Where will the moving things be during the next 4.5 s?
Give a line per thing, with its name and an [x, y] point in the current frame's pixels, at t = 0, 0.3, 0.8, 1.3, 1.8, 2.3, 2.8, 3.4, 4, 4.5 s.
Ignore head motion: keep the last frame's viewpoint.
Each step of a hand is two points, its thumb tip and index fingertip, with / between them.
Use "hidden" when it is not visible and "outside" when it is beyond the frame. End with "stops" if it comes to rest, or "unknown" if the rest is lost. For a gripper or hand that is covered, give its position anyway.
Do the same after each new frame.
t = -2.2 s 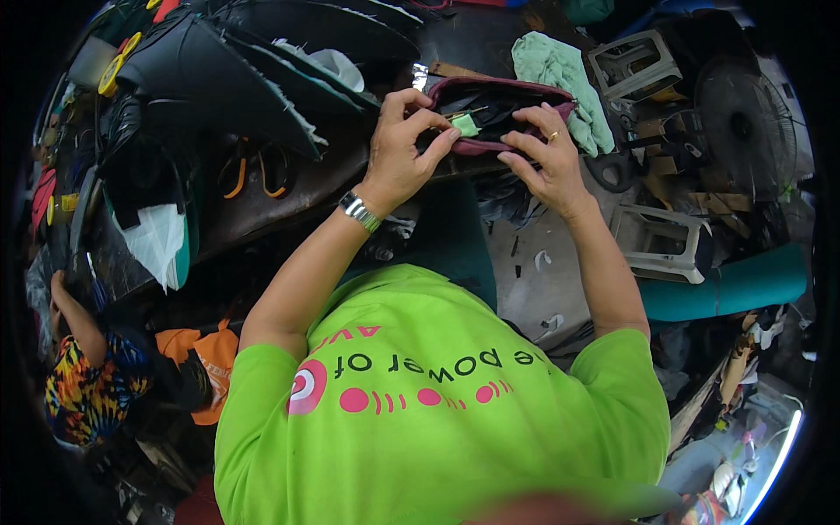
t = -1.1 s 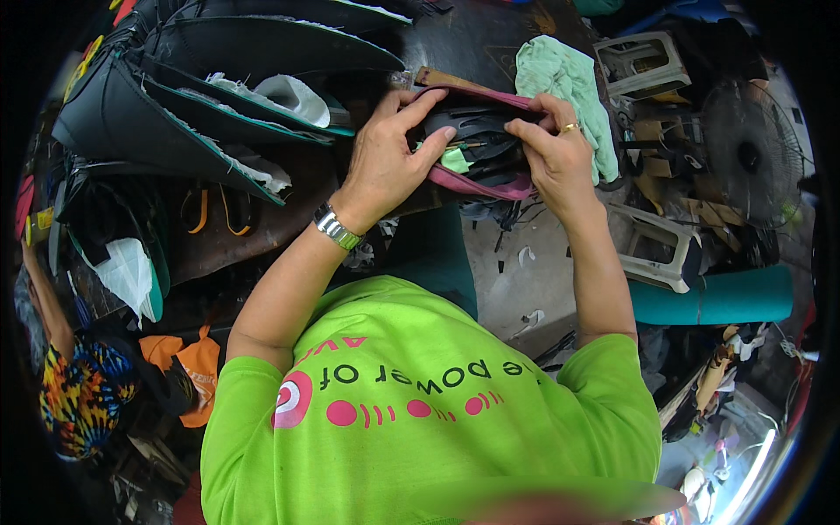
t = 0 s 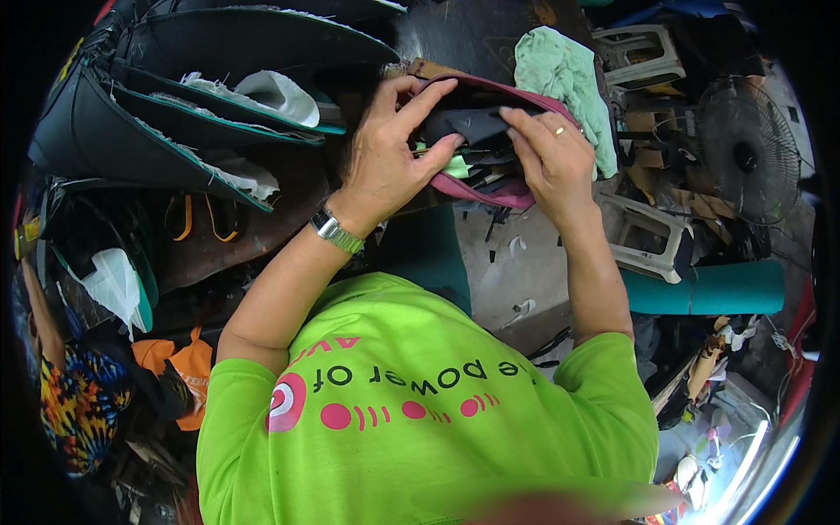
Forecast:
black square leather piece: hidden hidden hidden hidden [503, 167] [511, 169] [512, 170] [545, 131] [564, 161] [528, 180]
thin brass pen refill: [461, 145] [461, 145] [461, 145] [461, 145] [461, 145] [483, 154] [487, 150] [471, 132] [457, 117] [457, 117]
left hand: [448, 138]/[450, 86] [449, 135]/[450, 99] [462, 142]/[458, 97] [453, 134]/[464, 112] [461, 156]/[463, 125] [451, 144]/[462, 124] [447, 141]/[465, 129] [465, 148]/[467, 124] [415, 142]/[429, 122] [411, 145]/[423, 124]
right hand: [516, 132]/[509, 111] [521, 127]/[522, 104] [529, 127]/[533, 113] [522, 151]/[517, 136] [534, 183]/[532, 171] [535, 186]/[540, 181] [536, 188]/[542, 185] [578, 126]/[581, 112] [589, 159]/[608, 141] [557, 178]/[572, 155]

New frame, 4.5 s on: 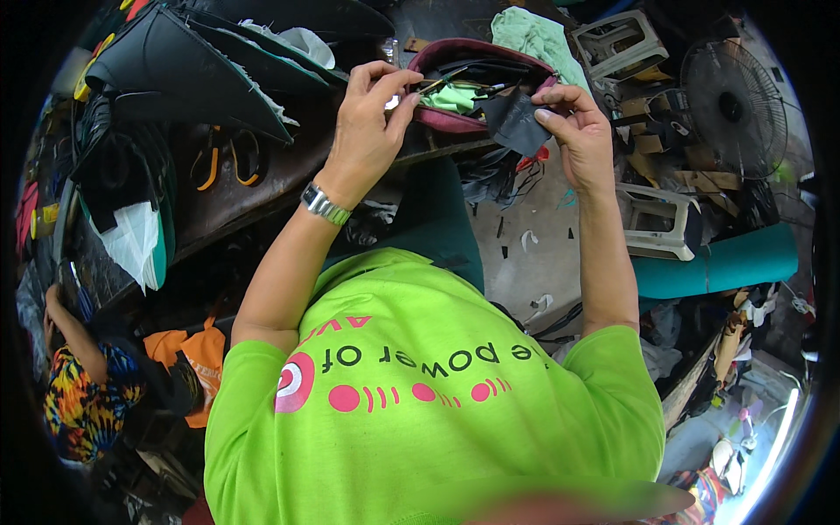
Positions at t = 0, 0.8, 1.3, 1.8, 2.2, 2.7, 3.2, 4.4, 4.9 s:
black square leather piece: [516, 122] [489, 155] [390, 162] [340, 194] [322, 196] [322, 216] [316, 222] [324, 229] [324, 230]
left hand: [409, 99]/[418, 81] [481, 133]/[473, 97] [364, 169]/[366, 126] [307, 207]/[308, 192] [294, 215]/[293, 192] [326, 223]/[301, 163] [311, 223]/[306, 170] [286, 209]/[315, 185] [289, 208]/[319, 190]
right hand: [541, 117]/[550, 94] [511, 139]/[500, 98] [408, 173]/[398, 117] [356, 192]/[339, 142] [349, 194]/[336, 146] [345, 213]/[326, 158] [337, 212]/[316, 158] [344, 215]/[326, 166] [344, 218]/[322, 170]

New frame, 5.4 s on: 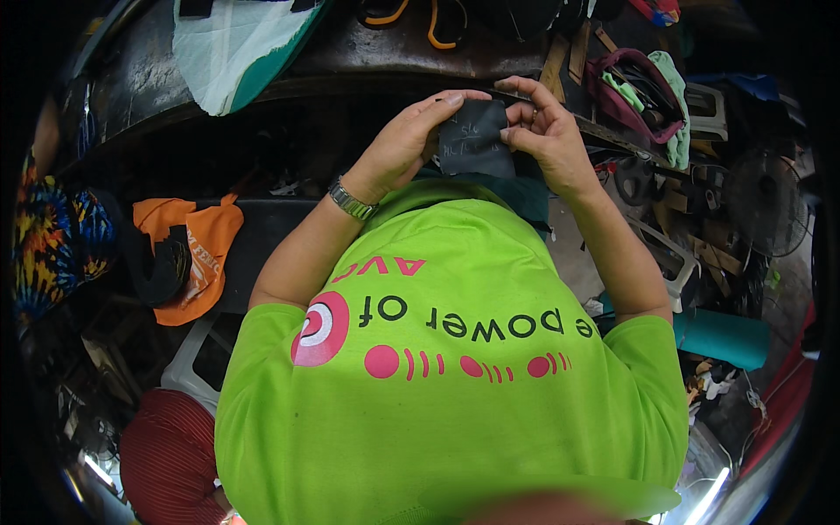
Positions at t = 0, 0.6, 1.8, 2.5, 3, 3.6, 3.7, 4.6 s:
black square leather piece: [475, 138] [476, 138] [464, 126] [411, 63] [413, 50] [454, 60] stops
thin brass pen refill: hidden hidden hidden hidden hidden [547, 42] [552, 37] [518, 51]
left hand: [454, 95]/[484, 100] [455, 95]/[484, 99] [480, 139]/[482, 105] [410, 51]/outside [397, 58]/[400, 27] [443, 68]/[461, 32] [445, 62]/[463, 26] [450, 68]/[464, 35]
right hand: [504, 135]/[498, 86] [505, 136]/[499, 86] [499, 142]/[493, 93] [639, 94]/[633, 84] [672, 86]/[673, 76] [530, 54]/[514, 49] [530, 46]/[519, 40] [489, 61]/[493, 51]

